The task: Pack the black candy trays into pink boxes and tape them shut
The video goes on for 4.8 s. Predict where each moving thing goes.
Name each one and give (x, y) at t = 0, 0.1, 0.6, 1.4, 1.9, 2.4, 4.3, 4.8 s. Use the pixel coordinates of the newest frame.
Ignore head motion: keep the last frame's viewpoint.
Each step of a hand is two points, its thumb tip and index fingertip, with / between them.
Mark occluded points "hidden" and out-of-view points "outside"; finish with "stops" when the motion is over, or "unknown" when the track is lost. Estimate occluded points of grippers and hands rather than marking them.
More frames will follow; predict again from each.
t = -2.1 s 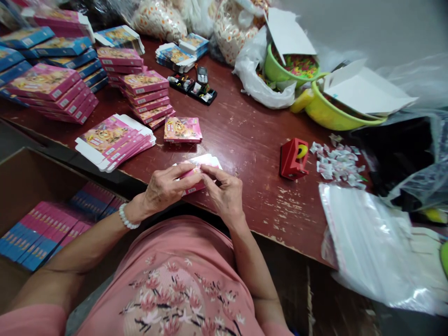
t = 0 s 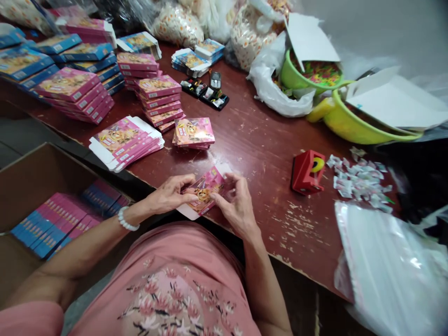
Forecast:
pink candy box: (204, 192) (202, 196) (200, 208) (207, 221) (205, 203) (213, 205) (182, 194) (179, 193)
left hand: (201, 197)/(189, 194) (199, 200)/(187, 199) (187, 248)/(225, 212) (189, 253)/(220, 205) (211, 218)/(206, 210) (213, 221)/(216, 199) (174, 201)/(158, 202) (165, 208)/(189, 203)
right hand: (210, 193)/(220, 179) (211, 194)/(220, 181) (202, 214)/(205, 211) (207, 262)/(191, 233) (208, 209)/(213, 212) unknown

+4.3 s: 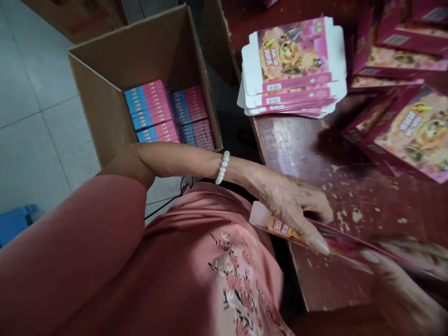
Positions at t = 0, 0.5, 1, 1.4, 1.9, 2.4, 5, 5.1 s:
pink candy box: (329, 241) (329, 232) (351, 266) (346, 271) (334, 267) (316, 269) (296, 267) (295, 267)
left hand: (324, 251)/(298, 229) (313, 258)/(328, 259) (359, 279)/(347, 243) (337, 265)/(326, 235) (314, 253)/(299, 237) (321, 262)/(336, 232) (315, 253)/(304, 243) (315, 253)/(305, 244)

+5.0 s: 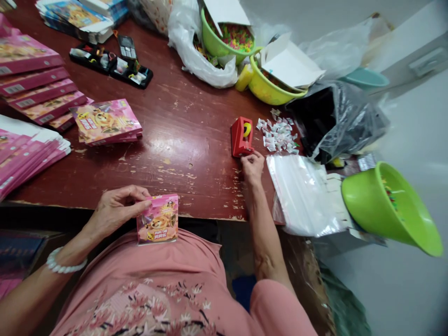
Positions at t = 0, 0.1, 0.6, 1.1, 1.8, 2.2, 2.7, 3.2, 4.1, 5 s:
pink candy box: (158, 219) (156, 221) (150, 224) (153, 222) (137, 175) (144, 181) (128, 175) (140, 172) (153, 178) (151, 222)
black candy tray: (132, 74) (132, 74) (132, 74) (132, 74) (132, 74) (134, 75) (184, 142) (173, 166) (173, 167) hidden
left hand: (149, 203)/(145, 205) (148, 203)/(144, 205) (145, 215)/(146, 216) (144, 216)/(153, 212) (116, 192)/(123, 169) (158, 198)/(136, 159) (141, 192)/(125, 157) (148, 194)/(137, 155) (155, 195)/(151, 157) (153, 227)/(152, 196)

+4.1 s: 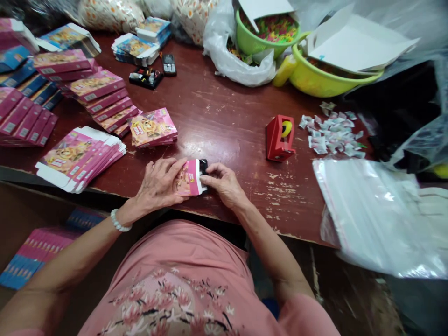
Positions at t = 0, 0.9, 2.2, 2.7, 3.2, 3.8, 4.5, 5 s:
pink candy box: (185, 178) (182, 219) (176, 226) (180, 225) (180, 225) (178, 225) (186, 184) (189, 184)
left hand: (186, 195)/(185, 159) (183, 224)/(184, 195) (170, 214)/(170, 211) (174, 206)/(176, 205) (175, 204)/(177, 207) (169, 215)/(172, 220) (176, 189)/(178, 185) (179, 184)/(182, 179)
right hand: (200, 176)/(205, 171) (182, 218)/(175, 204) (190, 217)/(193, 213) (190, 206)/(194, 205) (192, 207)/(194, 207) (194, 216)/(190, 207) unknown

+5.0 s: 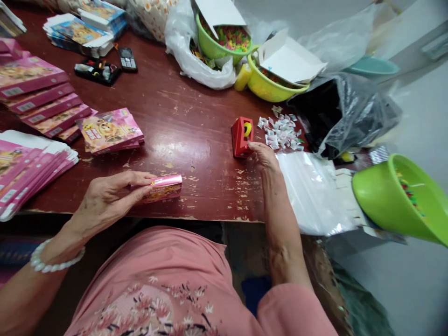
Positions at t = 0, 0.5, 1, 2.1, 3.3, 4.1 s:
pink candy box: (161, 188) (162, 188) (152, 191) (160, 195) (107, 120) (19, 124)
pink candy box: (8, 163) (8, 163) (8, 163) (8, 163) outside (41, 176)
left hand: (149, 190)/(153, 184) (151, 188)/(153, 185) (148, 189)/(153, 185) (147, 197)/(162, 184) (41, 168)/outside (82, 188)/outside
right hand: (245, 142)/(250, 144) (246, 155)/(250, 160) (157, 190)/(151, 188) (161, 192)/(172, 175) (105, 97)/(123, 91) (43, 186)/(84, 125)

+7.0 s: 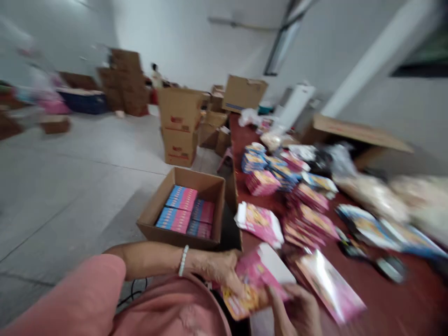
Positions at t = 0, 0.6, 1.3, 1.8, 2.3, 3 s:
pink candy box: (255, 280) (271, 311) outside outside outside outside
left hand: (250, 306)/(253, 290) (270, 316)/(251, 295) (254, 329)/(257, 316) outside outside/(278, 312) outside
right hand: (276, 285)/(288, 295) (296, 333)/outside (266, 333)/(263, 327) outside outside outside

